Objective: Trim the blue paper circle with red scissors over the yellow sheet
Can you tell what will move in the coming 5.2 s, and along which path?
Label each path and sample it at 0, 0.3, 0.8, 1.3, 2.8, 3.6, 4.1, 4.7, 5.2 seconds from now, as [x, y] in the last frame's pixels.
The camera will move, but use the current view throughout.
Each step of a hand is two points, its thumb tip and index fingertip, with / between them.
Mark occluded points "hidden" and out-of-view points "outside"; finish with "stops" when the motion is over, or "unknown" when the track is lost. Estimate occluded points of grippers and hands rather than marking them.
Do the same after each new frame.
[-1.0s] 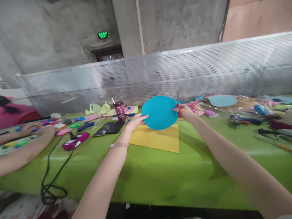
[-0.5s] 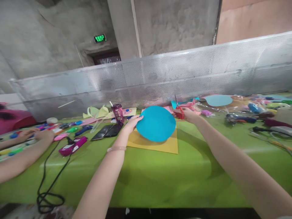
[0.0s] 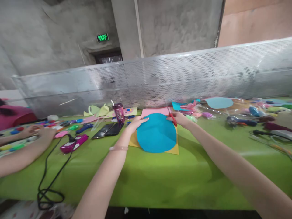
blue paper circle: [156, 133] [158, 122] [152, 116] stops
red-handled scissors: [172, 116] [176, 111] [174, 115] [172, 119] stops
left hand: [149, 119]/[150, 117] [147, 116]/[147, 117] [140, 111]/[140, 113] stops
right hand: [166, 118]/[168, 118] [170, 112]/[172, 113] [169, 116]/[171, 117] [168, 120]/[170, 121] stops

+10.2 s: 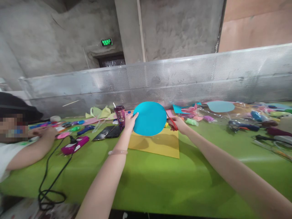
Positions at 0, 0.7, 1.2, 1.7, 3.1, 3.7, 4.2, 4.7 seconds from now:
blue paper circle: [150, 119] [149, 120] [150, 121] [151, 121] [151, 122] [150, 122] [151, 125] [142, 118]
red-handled scissors: [171, 122] [171, 122] [172, 123] [172, 123] [173, 123] [173, 122] [174, 122] [173, 128]
right hand: [166, 121]/[171, 124] [169, 123]/[171, 124] [168, 123]/[171, 125] [167, 122]/[171, 125] [169, 123]/[171, 124] [169, 122]/[172, 124] [169, 122]/[171, 124] [172, 130]/[174, 131]

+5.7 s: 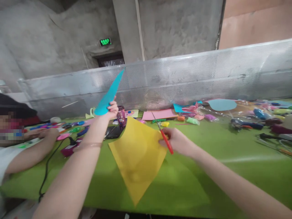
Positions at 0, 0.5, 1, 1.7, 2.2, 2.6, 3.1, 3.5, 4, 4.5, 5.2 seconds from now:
blue paper circle: [109, 96] [59, 58] [147, 123] [159, 137] [160, 140] [162, 139] [153, 123] [153, 127] [154, 133] [147, 123] [155, 140]
red-handled scissors: [163, 136] [149, 168] [176, 120] [177, 111] [180, 115] [173, 123] [181, 116] [191, 114] [187, 115] [180, 118] [174, 124]
yellow paper sheet: [138, 155] [103, 195] [160, 146] [183, 134] [179, 141] stops
left hand: [111, 100]/[114, 95] [82, 77]/[87, 70] [144, 115]/[145, 115] [155, 124]/[156, 123] [157, 126]/[157, 125] [156, 126]/[157, 120] [142, 116]/[142, 114] unknown
right hand: [162, 143]/[161, 142] [140, 176]/[144, 177] [174, 125]/[176, 126] [178, 112]/[178, 111] [180, 116]/[182, 114] [168, 124]/[171, 123] [175, 119]/[175, 121] [189, 113]/[188, 119] [185, 115]/[183, 120] [180, 113]/[175, 121] [170, 128]/[168, 127]

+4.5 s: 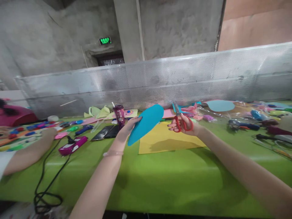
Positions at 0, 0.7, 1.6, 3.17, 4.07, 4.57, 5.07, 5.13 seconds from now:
blue paper circle: [146, 123] [154, 140] [150, 139] stops
red-handled scissors: [179, 119] [172, 124] [173, 122] [169, 125] [165, 118] [172, 110] [170, 112] [169, 112]
left hand: [143, 117]/[146, 117] [155, 129]/[156, 122] [163, 127]/[165, 124] [162, 125]/[162, 124] [159, 119]/[159, 118] [177, 113]/[177, 111] [175, 115]/[176, 114] [175, 115]/[176, 114]
right hand: [179, 113]/[174, 121] [169, 128]/[167, 127] [171, 117]/[166, 123] unknown

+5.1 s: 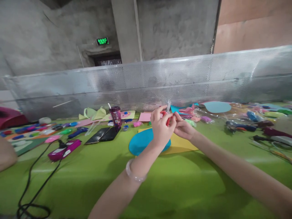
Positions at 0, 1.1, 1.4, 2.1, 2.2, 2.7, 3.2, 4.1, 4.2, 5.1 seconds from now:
right hand: [173, 124]/[169, 111] [173, 125]/[168, 112] [172, 125]/[169, 112] [172, 126]/[170, 113] [172, 126]/[170, 113] [172, 126]/[170, 112] [173, 126]/[170, 112] [174, 124]/[171, 108] [174, 122]/[173, 106] [172, 127]/[170, 113]

